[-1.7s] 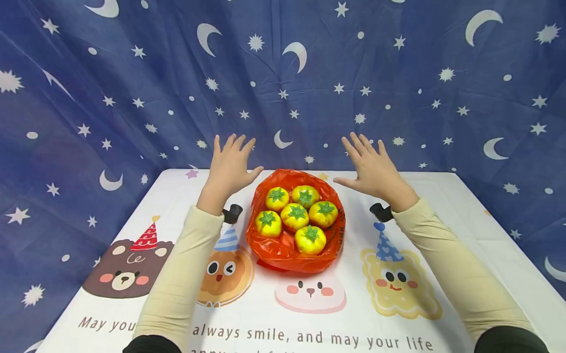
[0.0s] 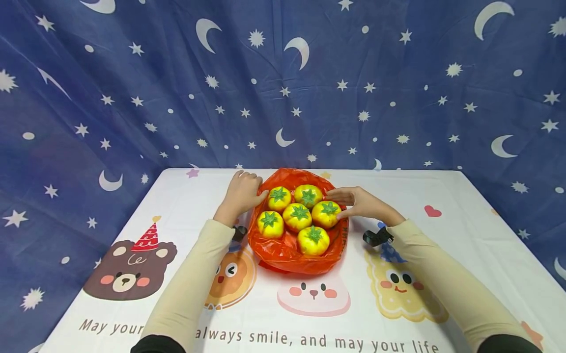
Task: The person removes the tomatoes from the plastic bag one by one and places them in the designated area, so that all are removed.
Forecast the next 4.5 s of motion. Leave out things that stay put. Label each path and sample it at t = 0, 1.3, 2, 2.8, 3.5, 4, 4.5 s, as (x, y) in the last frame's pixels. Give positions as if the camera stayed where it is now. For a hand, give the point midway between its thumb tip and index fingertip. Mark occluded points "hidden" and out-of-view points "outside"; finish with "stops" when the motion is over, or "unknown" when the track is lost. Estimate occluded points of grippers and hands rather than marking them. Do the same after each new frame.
yellow-red tomato with green top: (326, 214) (331, 207) (352, 181) (370, 171) (375, 175) (374, 181) (375, 185)
left hand: (261, 191) (257, 185) (258, 183) (261, 178) (259, 180) stops
right hand: (330, 206) (336, 205) (357, 180) (376, 171) (381, 175) (380, 181) (380, 185)

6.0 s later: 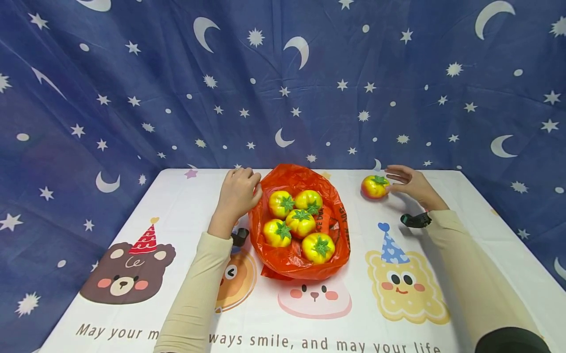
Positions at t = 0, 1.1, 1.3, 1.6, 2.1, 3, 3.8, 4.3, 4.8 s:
right hand: (384, 177) (357, 181) (348, 189) (336, 201) (323, 219) (320, 237) stops

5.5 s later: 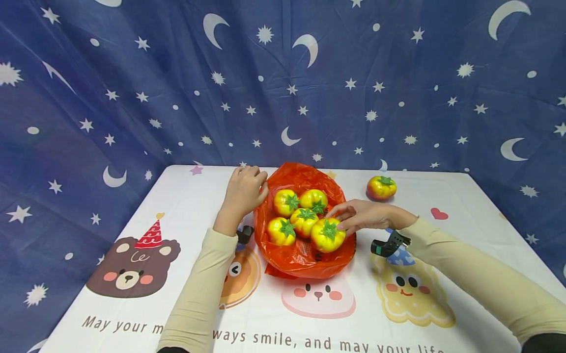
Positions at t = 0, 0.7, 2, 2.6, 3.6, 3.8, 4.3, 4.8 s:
yellow-red tomato with green top: (328, 234) (337, 218) (369, 178) (385, 169) (401, 168) (404, 168) (410, 167) (414, 168)
right hand: (331, 224) (341, 206) (377, 171) (397, 162) unknown

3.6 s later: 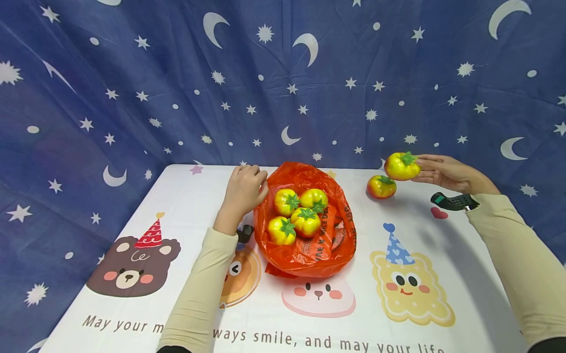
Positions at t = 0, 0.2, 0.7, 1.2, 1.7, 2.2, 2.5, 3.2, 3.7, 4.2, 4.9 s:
yellow-red tomato with green top: (401, 167) (404, 167) (410, 166) (413, 167) (414, 171) (414, 177) (414, 180) (413, 185) (411, 188) stops

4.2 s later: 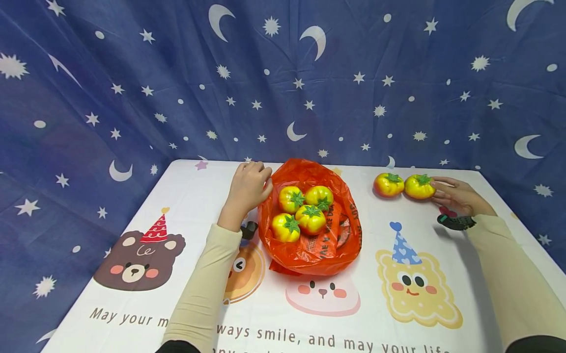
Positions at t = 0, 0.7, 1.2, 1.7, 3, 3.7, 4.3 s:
right hand: (428, 181) (431, 181) (433, 179) (439, 173) (410, 156) (368, 166) (341, 177)

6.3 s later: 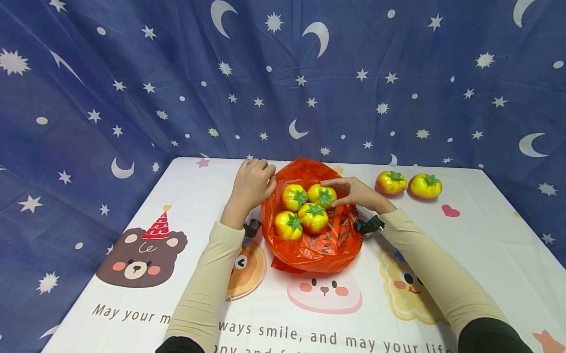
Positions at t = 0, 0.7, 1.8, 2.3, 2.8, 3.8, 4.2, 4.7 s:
yellow-red tomato with green top: (322, 196) (322, 196) (321, 195) (323, 195) (324, 194) (329, 186) (332, 182) (341, 178)
right hand: (325, 195) (325, 195) (324, 195) (325, 193) (327, 192) (334, 184) (337, 180) (347, 176)

